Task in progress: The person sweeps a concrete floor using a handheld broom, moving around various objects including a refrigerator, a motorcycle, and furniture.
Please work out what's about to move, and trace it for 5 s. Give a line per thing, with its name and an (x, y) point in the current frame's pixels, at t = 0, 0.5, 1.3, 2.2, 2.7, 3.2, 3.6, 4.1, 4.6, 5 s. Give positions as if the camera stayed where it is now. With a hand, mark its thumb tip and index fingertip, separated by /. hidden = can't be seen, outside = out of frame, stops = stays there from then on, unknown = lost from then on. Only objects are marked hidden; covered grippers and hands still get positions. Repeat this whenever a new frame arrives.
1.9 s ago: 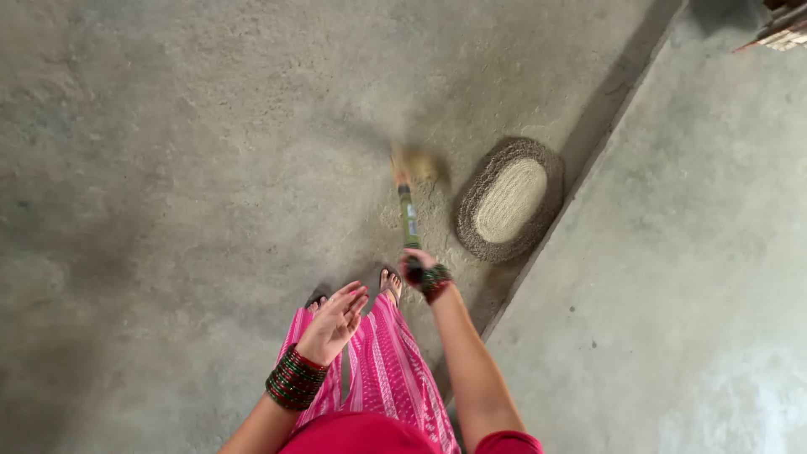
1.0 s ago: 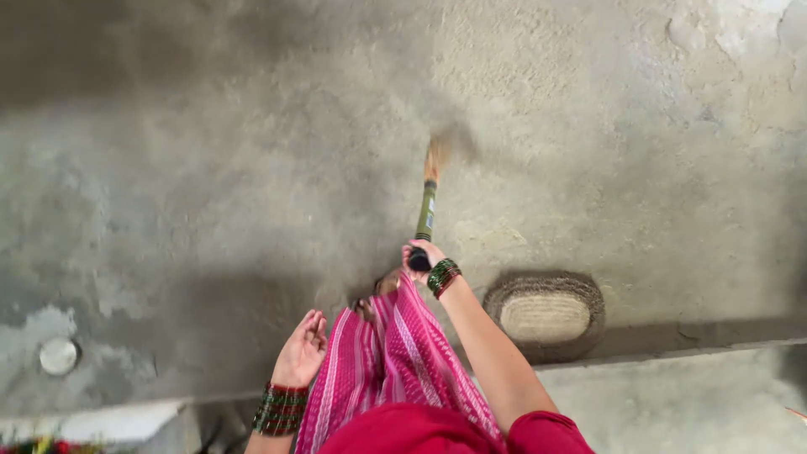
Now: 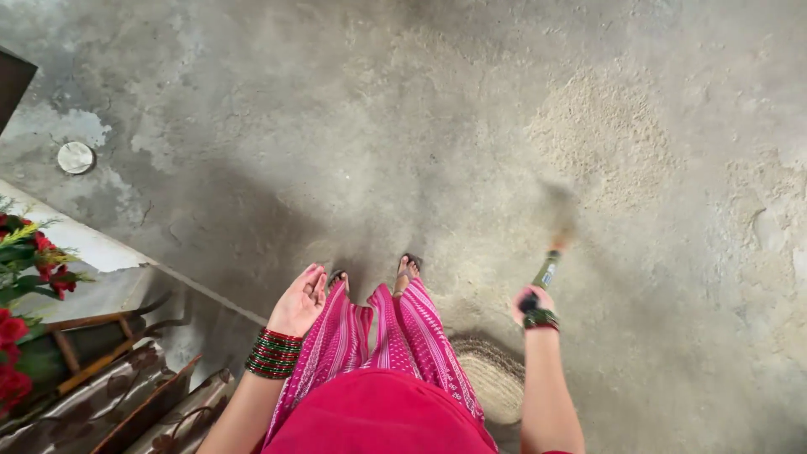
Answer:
grass broom with green handle: (555, 252) (376, 196) (500, 159) (407, 89) outside (333, 8) outside outside outside outside
left hand: (309, 275)/(312, 267) (299, 264)/(302, 258) (246, 228)/(253, 223) (244, 137)/(252, 134) (242, 67)/(248, 62) outside outside outside outside outside
right hand: (528, 278)/(530, 283) (422, 269)/(423, 273) (443, 181)/(446, 184) (449, 105)/(454, 108) (384, 72)/(390, 76) (382, 25)/(378, 32) outside outside outside outside

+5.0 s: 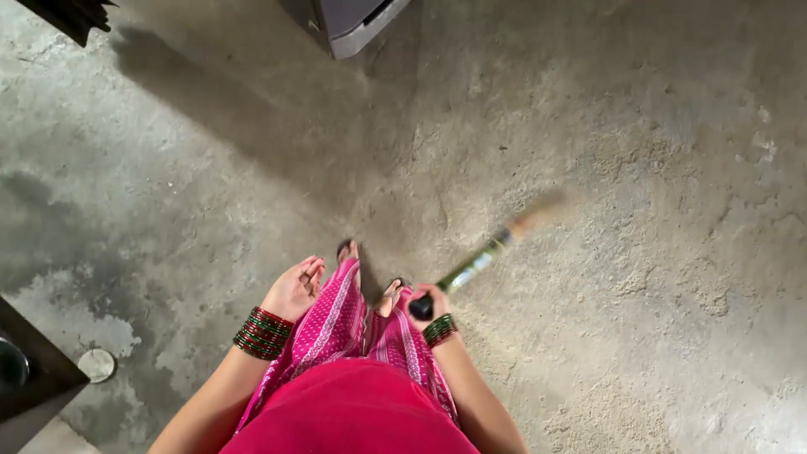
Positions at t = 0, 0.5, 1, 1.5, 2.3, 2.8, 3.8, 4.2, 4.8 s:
grass broom with green handle: (501, 240) (365, 185) (525, 174) (332, 110) (554, 80) (413, 27) outside outside outside
left hand: (306, 265)/(314, 259) (311, 182)/(319, 179) (317, 147)/(322, 146) (298, 125)/(304, 124) (380, 45)/(386, 45) outside outside outside outside
right hand: (423, 284)/(426, 290) (404, 227)/(400, 233) (458, 204)/(459, 207) (366, 152)/(369, 159) (486, 118)/(486, 122) (427, 61)/(427, 68) outside/(446, 1) (576, 40)/(567, 37) outside

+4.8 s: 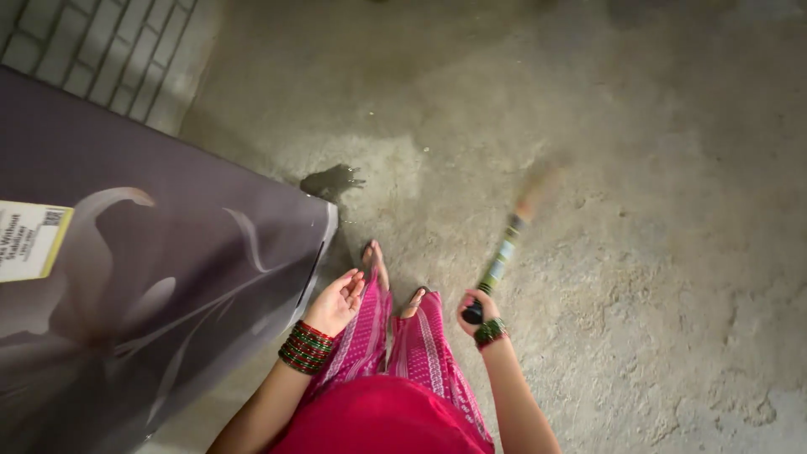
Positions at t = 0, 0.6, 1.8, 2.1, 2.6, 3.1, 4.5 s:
grass broom with green handle: (513, 227) (345, 145) (435, 155) (574, 186) (445, 71) (291, 141) outside
left hand: (348, 278)/(352, 272) (327, 201)/(334, 197) (374, 157)/(379, 154) (366, 144)/(368, 141) (341, 147)/(344, 143) (309, 173)/(312, 168) (247, 22)/(253, 24)
right hand: (469, 288)/(473, 293) (373, 177)/(379, 186) (466, 197)/(464, 203) (568, 201)/(566, 207) (440, 148)/(445, 153) (328, 150)/(330, 155) (284, 20)/(288, 25)

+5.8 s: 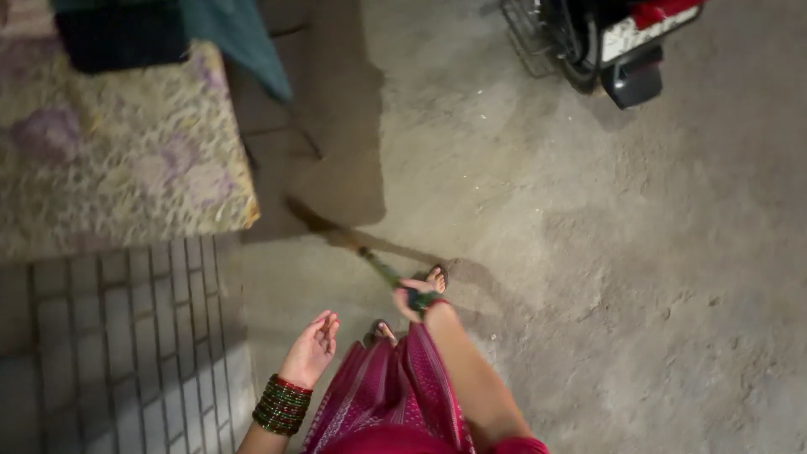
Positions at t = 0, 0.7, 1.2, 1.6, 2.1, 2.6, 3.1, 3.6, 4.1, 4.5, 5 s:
grass broom with green handle: (364, 252) (579, 237) (391, 119) (534, 125) (463, 133) (463, 171) (510, 225) (522, 238) (575, 180) (565, 165) (773, 241)
left hand: (320, 324)/(326, 314) (379, 245)/(385, 242) (346, 148)/(353, 146) (321, 144)/(328, 145) (324, 130)/(337, 133) (351, 120)/(368, 120) (368, 148)/(380, 152) (418, 174)/(431, 185) (494, 150)/(503, 162) (561, 135)/(568, 148) (627, 128)/(630, 140)
right hand: (393, 278)/(393, 287) (507, 281)/(512, 287) (394, 145)/(394, 155) (548, 172)/(535, 170) (433, 206)/(438, 213) (485, 225)/(472, 227) (455, 290)/(454, 297) (541, 291)/(524, 290) (499, 238)/(497, 243) (566, 203)/(563, 212) (649, 222)/(648, 231)

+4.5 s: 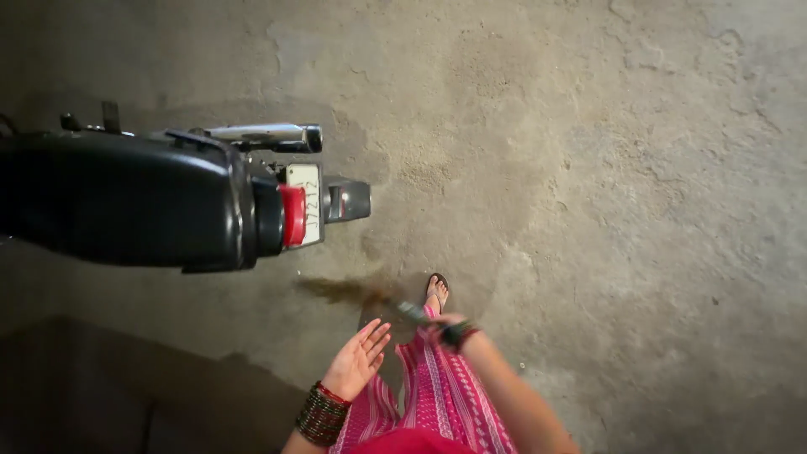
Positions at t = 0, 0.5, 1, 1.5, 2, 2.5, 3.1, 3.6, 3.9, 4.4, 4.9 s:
grass broom with green handle: (393, 303) (534, 171) (401, 210) (510, 85) (386, 152) (565, 27) (364, 123) outside outside (318, 89) outside
left hand: (363, 332)/(378, 321) (384, 272)/(396, 264) (384, 213)/(395, 207) (377, 178)/(389, 175) (373, 169)/(381, 163) (417, 131)/(422, 129) (382, 120)/(385, 113) (347, 87)/(352, 82) (335, 82)/(338, 75) (323, 80)/(325, 76) (318, 35)/(321, 33)
right hand: (427, 319)/(433, 329) (475, 253)/(483, 259) (436, 222)/(442, 229) (460, 163)/(467, 167) (418, 167)/(428, 172) (508, 92)/(516, 94) (402, 132)/(408, 132) outside/(468, 9) (420, 43)/(430, 41) (355, 79)/(361, 78) outside

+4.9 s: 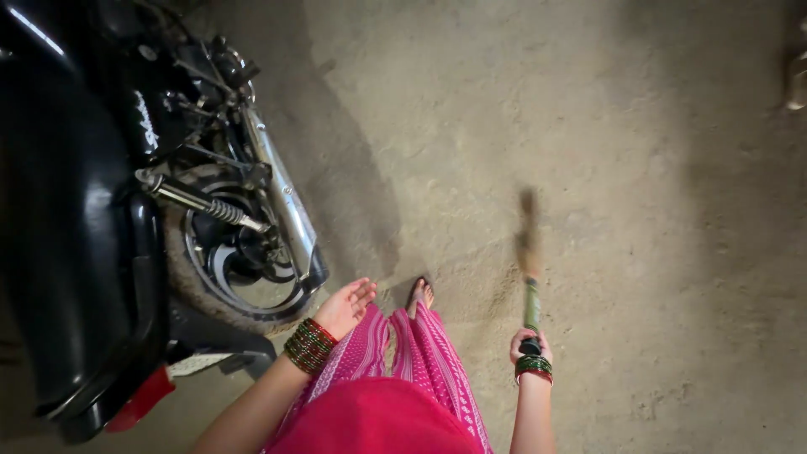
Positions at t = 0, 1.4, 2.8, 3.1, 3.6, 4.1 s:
grass broom with green handle: (531, 277) (505, 141) (441, 28) outside (289, 5) outside
left hand: (355, 285)/(366, 281) (306, 180)/(317, 173) (273, 63)/(283, 61) (235, 37)/(245, 34) (211, 29)/(223, 27) (228, 7)/(237, 4)
right hand: (533, 320)/(523, 321) (484, 145)/(485, 150) (422, 50)/(425, 55) (329, 53)/(333, 56) (327, 23)/(323, 26) outside

